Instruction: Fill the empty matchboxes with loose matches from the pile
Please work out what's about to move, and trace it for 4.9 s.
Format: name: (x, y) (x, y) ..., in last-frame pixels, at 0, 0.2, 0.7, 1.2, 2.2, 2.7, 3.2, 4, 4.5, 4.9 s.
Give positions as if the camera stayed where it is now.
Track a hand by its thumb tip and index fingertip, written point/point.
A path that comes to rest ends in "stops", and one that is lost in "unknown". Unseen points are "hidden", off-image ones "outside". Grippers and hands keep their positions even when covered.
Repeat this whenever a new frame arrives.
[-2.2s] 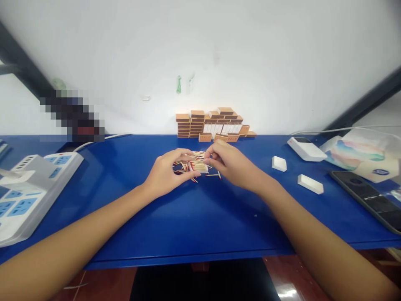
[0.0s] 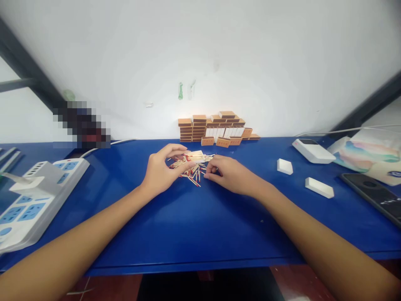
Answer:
white matchbox tray with matches: (195, 157) (197, 161) (200, 168) stops
left hand: (196, 164)/(187, 150) (197, 166)/(189, 153) (203, 178)/(196, 159) (202, 177)/(195, 158) (203, 177)/(196, 159) (203, 178)/(197, 159) (205, 179)/(199, 162) (203, 177)/(202, 160) (205, 180)/(198, 156) (205, 181)/(196, 155)
right hand: (206, 174)/(210, 175) (211, 170)/(216, 173) (205, 168)/(206, 170) (210, 166)/(213, 168) (212, 165)/(217, 169) (208, 169)/(208, 172) (207, 168)/(208, 172) (205, 166)/(202, 166) (205, 169)/(189, 167) (205, 170)/(195, 173)

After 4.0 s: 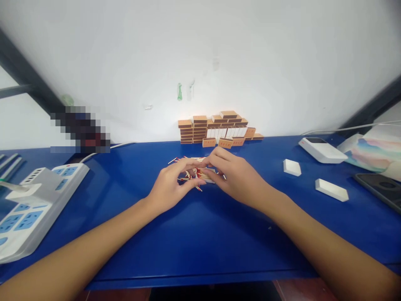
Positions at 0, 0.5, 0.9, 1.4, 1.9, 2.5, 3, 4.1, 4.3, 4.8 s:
white matchbox tray with matches: (204, 174) (203, 177) (203, 176) (203, 173) (202, 171) (204, 176) (204, 176) (209, 190) (204, 176) (202, 168)
left hand: (204, 183)/(203, 165) (206, 187)/(198, 161) (207, 187)/(196, 160) (206, 184)/(196, 162) (205, 182)/(196, 162) (208, 188)/(200, 168) (208, 187)/(200, 168) (212, 198)/(210, 185) (206, 184)/(203, 169) (199, 175)/(195, 163)
right hand: (206, 172)/(203, 172) (207, 175)/(189, 173) (206, 176)/(196, 178) (206, 174)/(203, 178) (207, 175)/(205, 180) (206, 176)/(210, 180) (207, 173)/(205, 171) (200, 181)/(204, 187) (200, 182)/(201, 177) (202, 177)/(202, 169)

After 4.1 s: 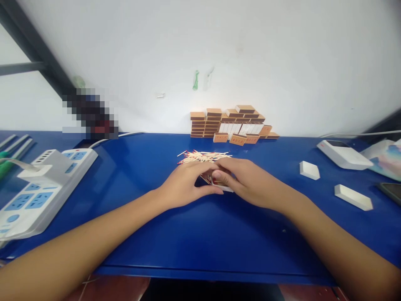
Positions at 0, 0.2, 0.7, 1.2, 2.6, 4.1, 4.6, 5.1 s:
white matchbox tray with matches: (222, 184) (217, 169) (215, 161) (215, 164) (222, 172) (223, 190) (234, 165) (236, 158)
brown matchbox sleeve: (266, 130) (266, 130) (266, 130) (266, 130) (262, 129) (206, 156) (207, 158) (209, 158)
left hand: (225, 192)/(222, 178) (219, 177)/(217, 162) (212, 167)/(208, 155) (213, 172)/(208, 155) (221, 182)/(215, 165) (205, 164)/(203, 153) (204, 166)/(203, 154) (206, 163)/(207, 154)
right hand: (213, 173)/(216, 180) (214, 174)/(213, 170) (216, 169)/(215, 161) (219, 168)/(219, 161) (255, 133)/(262, 126) (225, 202)/(228, 186) (237, 178)/(230, 165) (244, 166)/(231, 153)

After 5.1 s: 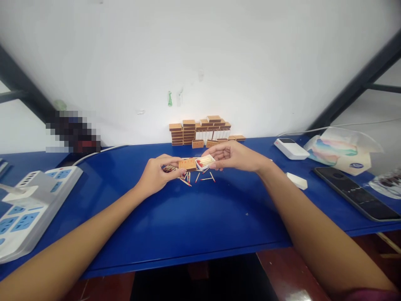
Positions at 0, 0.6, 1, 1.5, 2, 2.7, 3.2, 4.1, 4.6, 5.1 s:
brown matchbox sleeve: (187, 165) (189, 166) (189, 165) (191, 166) (191, 165) (171, 121) (178, 122) stops
white matchbox tray: (267, 164) (267, 164) (267, 164) (267, 164) (267, 164) (267, 164) (267, 164) (267, 164) (250, 154) (196, 164)
left hand: (184, 169)/(185, 161) (185, 169)/(187, 162) (187, 170)/(189, 162) (190, 170)/(188, 169) (189, 173)/(189, 166) (170, 122)/(166, 120) (168, 117)/(166, 123) (156, 149)/(156, 150) (170, 155)/(172, 156) (194, 173)/(190, 158)
right hand: (211, 169)/(202, 159) (210, 163)/(200, 160) (207, 158)/(200, 160) (193, 154)/(199, 159) (188, 169)/(183, 151) (210, 139)/(208, 150) (215, 138)/(213, 150) (252, 142)/(256, 144) (242, 155)/(255, 151) (201, 165)/(205, 168)

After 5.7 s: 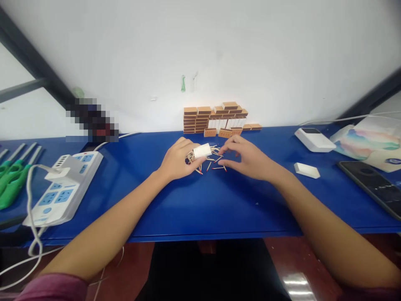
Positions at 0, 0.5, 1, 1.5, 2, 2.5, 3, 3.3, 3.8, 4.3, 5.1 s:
white matchbox tray: (202, 151) (207, 150) (205, 149) (204, 146) (211, 158) (204, 151) (209, 155) (207, 149) (206, 150) (209, 155) (199, 145)
left hand: (206, 158)/(204, 150) (204, 156)/(203, 146) (201, 155)/(202, 140) (199, 153)/(199, 139) (210, 165)/(211, 151) (200, 155)/(200, 147) (205, 162)/(204, 150) (204, 156)/(201, 148) (202, 156)/(201, 147) (206, 160)/(205, 150) (196, 150)/(194, 143)
right hand: (218, 163)/(218, 156) (226, 156)/(227, 159) (228, 164)/(225, 165) (226, 164)/(229, 166) (215, 159)/(215, 161) (222, 154)/(220, 153) (219, 149)/(221, 151) (224, 142)/(226, 146) (220, 152)/(224, 154) (213, 154)/(212, 155) (211, 165)/(206, 165)

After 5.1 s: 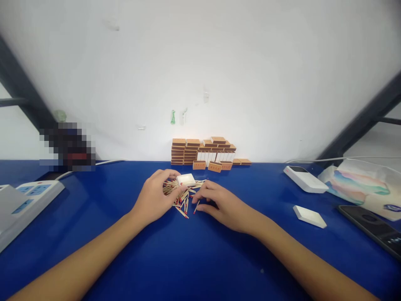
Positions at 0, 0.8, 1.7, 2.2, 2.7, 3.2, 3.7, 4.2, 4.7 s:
white matchbox tray: (186, 180) (196, 193) (191, 184) (190, 185) (190, 185) (196, 195) (197, 193) (194, 187) (195, 187)
red-tipped match: hidden hidden hidden hidden hidden hidden hidden (208, 184) (215, 176)
left hand: (183, 185)/(181, 177) (195, 201)/(194, 187) (188, 192)/(184, 181) (189, 193)/(184, 182) (189, 195)/(185, 183) (192, 202)/(191, 187) (194, 202)/(192, 188) (192, 196)/(189, 182) (192, 196)/(190, 184)
right hand: (199, 207)/(194, 205) (202, 191)/(200, 193) (207, 184)/(212, 188) (209, 191)/(214, 194) (208, 188)/(212, 193) (208, 177)/(204, 180) (201, 185)/(199, 189) (212, 183)/(213, 184) (216, 177)/(216, 180)

